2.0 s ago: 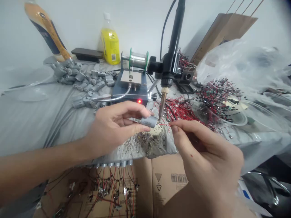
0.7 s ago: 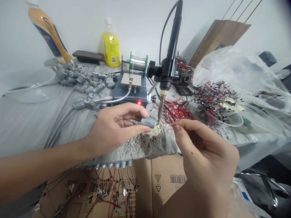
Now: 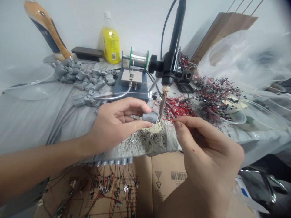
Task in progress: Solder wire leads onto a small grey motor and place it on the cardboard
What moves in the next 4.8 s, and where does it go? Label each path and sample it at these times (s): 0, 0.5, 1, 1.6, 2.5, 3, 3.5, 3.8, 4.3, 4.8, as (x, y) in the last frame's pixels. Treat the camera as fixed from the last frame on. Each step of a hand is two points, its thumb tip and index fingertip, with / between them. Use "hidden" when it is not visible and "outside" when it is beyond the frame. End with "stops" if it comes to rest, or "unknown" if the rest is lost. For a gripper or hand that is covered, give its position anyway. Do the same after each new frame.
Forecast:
small grey motor: (150, 118) (150, 117) (151, 117) (150, 118) (151, 118) (151, 119) (151, 119) (151, 120) (149, 122) (149, 124)
left hand: (154, 126)/(151, 114) (153, 125)/(150, 113) (155, 125)/(151, 113) (155, 126)/(151, 114) (156, 126)/(151, 114) (154, 126)/(152, 115) (151, 126)/(151, 116) (152, 127)/(152, 116) (153, 131)/(149, 118) (153, 131)/(149, 120)
right hand: (179, 126)/(175, 124) (179, 125)/(175, 125) (178, 125)/(173, 126) (177, 125)/(173, 125) (176, 126)/(172, 127) (175, 126)/(172, 128) (176, 126)/(172, 128) (176, 126)/(171, 128) stops

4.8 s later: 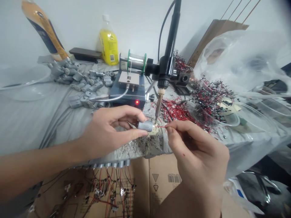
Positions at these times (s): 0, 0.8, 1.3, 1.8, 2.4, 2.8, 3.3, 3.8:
small grey motor: (145, 126) (144, 125) (145, 126) (140, 124) (142, 123) stops
short red wire lead: (161, 127) (160, 127) (166, 132) hidden hidden hidden hidden hidden
left hand: (149, 133)/(145, 122) (147, 132)/(144, 123) (144, 129)/(146, 125) (135, 132)/(141, 123) unknown
right hand: (170, 131)/(166, 132) (168, 132)/(165, 135) (180, 138)/(173, 135) (232, 108)/(236, 108) (224, 98)/(232, 102) (248, 86)/(256, 91) (246, 94)/(252, 97) (241, 92)/(246, 94)

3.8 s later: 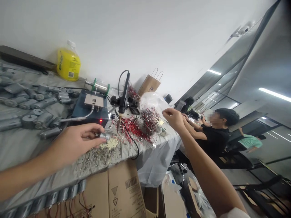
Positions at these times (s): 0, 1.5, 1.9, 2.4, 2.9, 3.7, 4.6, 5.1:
right hand: (158, 114)/(160, 115) (159, 110)/(163, 114) (163, 109)/(166, 112) (161, 113)/(163, 115) (163, 109)/(165, 113) (166, 109)/(168, 112) (166, 109)/(168, 112) (166, 106)/(168, 109)

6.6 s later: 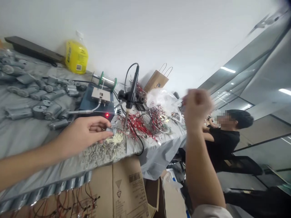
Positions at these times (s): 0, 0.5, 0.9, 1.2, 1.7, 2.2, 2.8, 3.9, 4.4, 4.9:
red and black wire with small green board: (182, 108) (175, 113) (177, 117) (179, 112) (172, 115) (176, 111) (169, 115) (178, 110) (173, 114) (169, 119)
right hand: (187, 91)/(186, 95) (173, 109)/(174, 112) (182, 109)/(181, 111) (181, 108)/(180, 109) (174, 109)/(173, 110) (180, 104)/(178, 105) (169, 110)/(169, 112) (183, 103)/(181, 104) (173, 115)/(174, 112) (163, 126)/(165, 125)

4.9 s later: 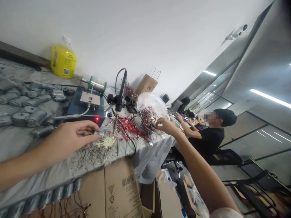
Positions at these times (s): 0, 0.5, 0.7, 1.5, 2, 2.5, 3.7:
red and black wire with small green board: (159, 119) (155, 123) (155, 123) (160, 120) (173, 112) (163, 117) (168, 113)
right hand: (153, 126)/(155, 125) (154, 124)/(156, 124) (154, 123)/(156, 124) (159, 118)/(161, 121) (177, 104)/(177, 107) (162, 113)/(164, 115) (169, 108)/(169, 109)

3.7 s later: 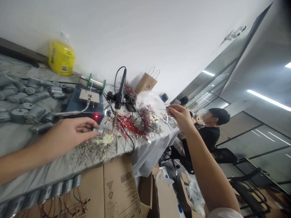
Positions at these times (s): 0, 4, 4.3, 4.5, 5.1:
small grey motor: (98, 130) (109, 126) stops
red and black wire with small green board: (166, 111) hidden (134, 133) (132, 132) (129, 131)
left hand: (98, 132)/(95, 128) (113, 126)/(109, 121) stops

